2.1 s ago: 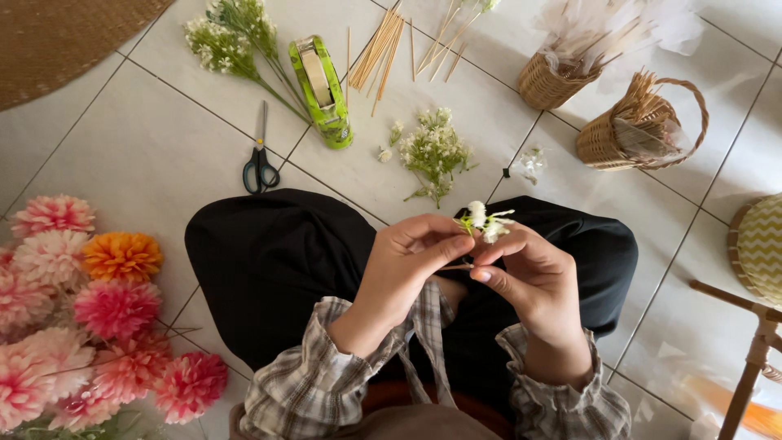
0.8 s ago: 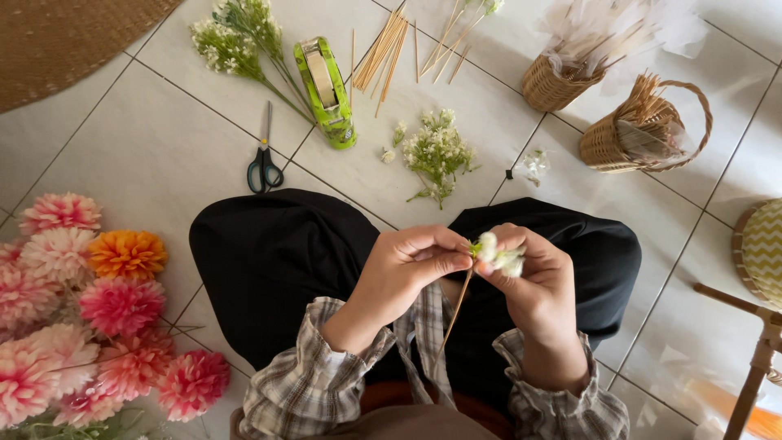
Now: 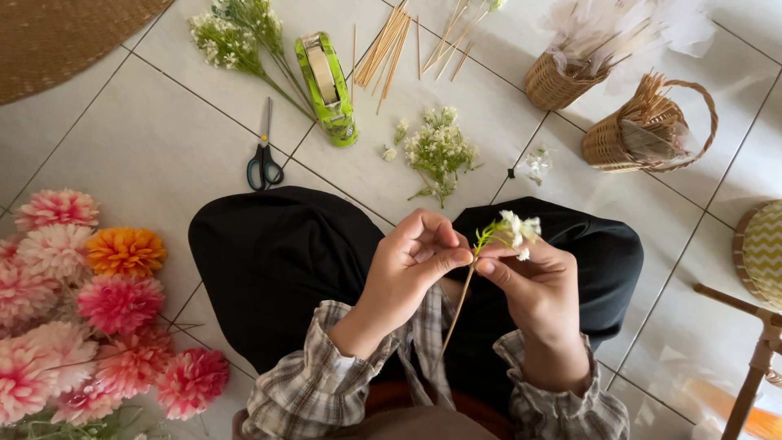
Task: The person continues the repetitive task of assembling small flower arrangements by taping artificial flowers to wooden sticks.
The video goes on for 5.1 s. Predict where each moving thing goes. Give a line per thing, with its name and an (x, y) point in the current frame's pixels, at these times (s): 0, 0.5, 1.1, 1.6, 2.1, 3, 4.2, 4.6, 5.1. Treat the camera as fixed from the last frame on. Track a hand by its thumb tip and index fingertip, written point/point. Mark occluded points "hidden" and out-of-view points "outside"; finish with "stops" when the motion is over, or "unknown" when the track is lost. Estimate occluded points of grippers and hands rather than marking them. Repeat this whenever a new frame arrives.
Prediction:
white flower sprig on a wooden stick: (474, 259) (476, 259) (474, 261) (471, 274) (469, 292) (462, 267) (460, 262) (460, 280) (457, 262)
left hand: (471, 252)/(456, 243) (474, 255)/(467, 242) (475, 258)/(470, 249) (467, 274)/(449, 238) (464, 293)/(458, 255) (466, 277)/(463, 268) (452, 262)/(458, 273) (458, 274)/(456, 271) (461, 280)/(456, 262)
right hand: (469, 263)/(480, 255) (479, 257)/(482, 250) (474, 270)/(483, 252) (472, 279)/(475, 264) (464, 298)/(473, 292) (466, 276)/(474, 259) (463, 272)/(468, 266) (463, 284)/(466, 278) (463, 263)/(466, 259)

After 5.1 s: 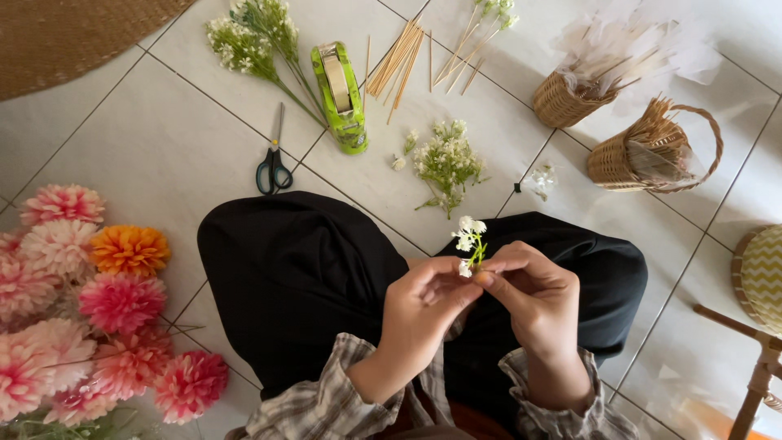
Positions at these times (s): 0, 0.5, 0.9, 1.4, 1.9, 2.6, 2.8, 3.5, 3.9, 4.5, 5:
white flower sprig on a wooden stick: (474, 274) (473, 269) (478, 274) (478, 275) (485, 281) (489, 275) (493, 287) (503, 317) (506, 328) (499, 281) (483, 277)
left hand: (478, 291)/(473, 273) (466, 277)/(470, 264) (471, 280)/(477, 273) (470, 283)/(474, 274) (477, 294)/(477, 278) (473, 287)/(479, 283) (478, 304)/(483, 297) (484, 328)/(492, 321) (485, 338)/(496, 338) (493, 319)/(492, 299) (469, 286)/(475, 287)
right hand: (479, 275)/(482, 271) (478, 276)/(478, 265) (482, 281)/(484, 270) (482, 282)/(483, 275) (476, 287)/(482, 281) (494, 280)/(493, 274) (500, 296)/(493, 279) (507, 329)/(506, 321) (510, 339)/(507, 330) (497, 288)/(493, 287) (485, 288)/(482, 263)

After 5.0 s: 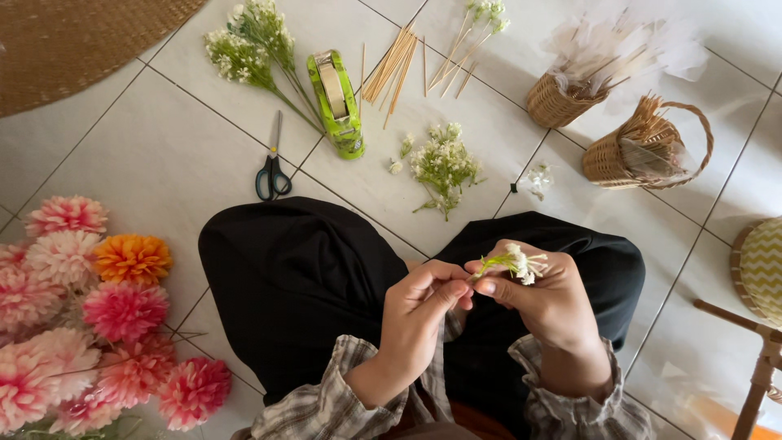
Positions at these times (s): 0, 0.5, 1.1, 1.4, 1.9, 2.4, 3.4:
left hand: (463, 284)/(469, 285) (465, 283)/(460, 264) (448, 272)/(457, 268) (446, 276)/(457, 273) (447, 278)/(457, 270) (448, 273)/(458, 276) (462, 287)/(472, 287)
right hand: (479, 285)/(475, 261) (480, 280)/(484, 278) (470, 274)/(470, 270) (469, 275)/(469, 261) (498, 283)/(489, 272) (472, 280)/(476, 277) (479, 285)/(478, 272)

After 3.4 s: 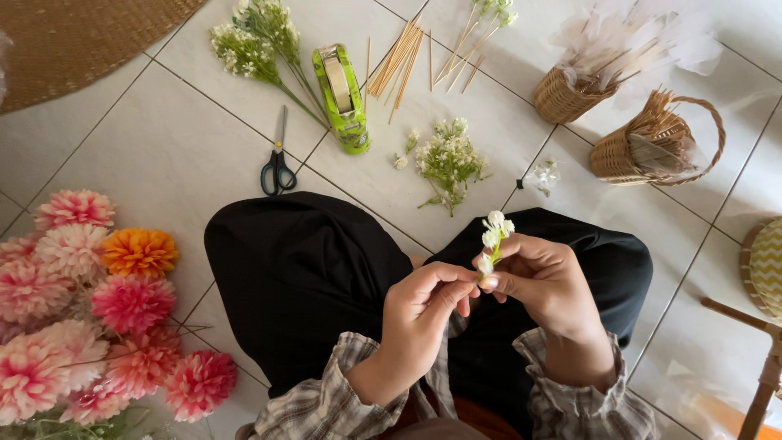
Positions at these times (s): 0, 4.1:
white flower sprig on a wooden stick: (481, 276) (549, 231)
left hand: (467, 281)/(477, 282) (522, 247)/(513, 244)
right hand: (484, 280)/(483, 267) (578, 225)/(578, 233)

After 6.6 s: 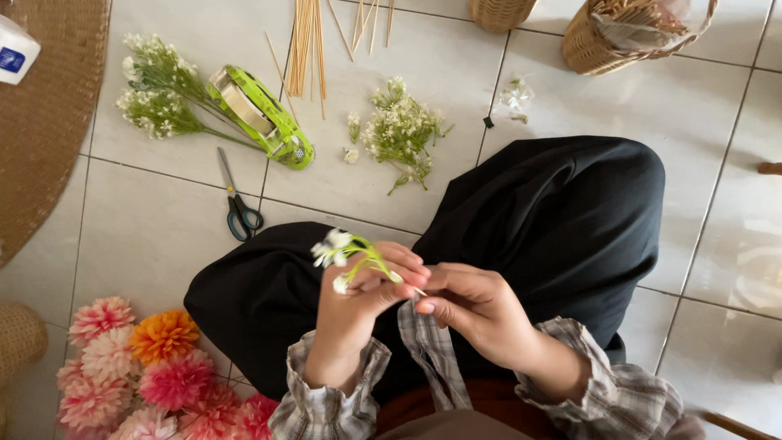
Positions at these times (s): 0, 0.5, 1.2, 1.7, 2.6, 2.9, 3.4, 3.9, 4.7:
white flower sprig on a wooden stick: (401, 281) (393, 266) (383, 271) (372, 282) (372, 291) (377, 283) (377, 278) (373, 273) (378, 268)
left hand: (416, 285)/(419, 281) (393, 266)/(396, 252) (379, 271)/(376, 264) (361, 287)/(366, 281) (368, 288)/(361, 287) (353, 292)/(368, 275) (363, 269)/(372, 267) (338, 256)/(365, 246) (366, 260)/(366, 260)
right hand: (422, 307)/(413, 298) (433, 307)/(413, 301) (428, 318)/(405, 319) (424, 332)/(406, 345) (422, 345)/(416, 364) (426, 336)/(415, 352) (418, 327)/(403, 337) (414, 317)/(396, 317) (416, 312)/(399, 307)

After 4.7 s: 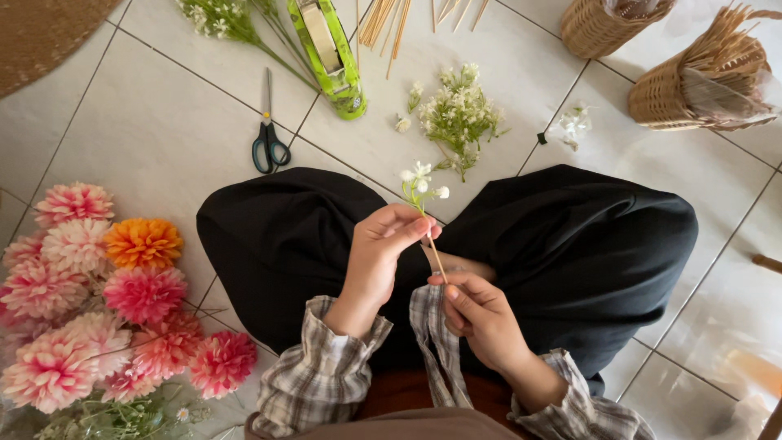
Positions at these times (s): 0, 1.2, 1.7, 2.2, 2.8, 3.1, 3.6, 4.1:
white flower sprig on a wooden stick: (430, 237) (434, 232) (419, 231) (399, 220) (405, 219) (405, 227) (394, 229) (402, 240)
left hand: (429, 223)/(427, 224) (432, 229)/(438, 219) (413, 226)/(411, 210) (392, 210)/(387, 199) (395, 214)/(391, 199) (401, 217)/(398, 217) (389, 222)/(390, 222) (399, 233)/(403, 235)
right hand: (449, 290)/(432, 282) (450, 289)/(435, 276) (446, 290)/(425, 279) (440, 287)/(425, 275) (436, 287)/(417, 280) (436, 293)/(413, 288) (435, 297)/(418, 285) (437, 313)/(414, 313)

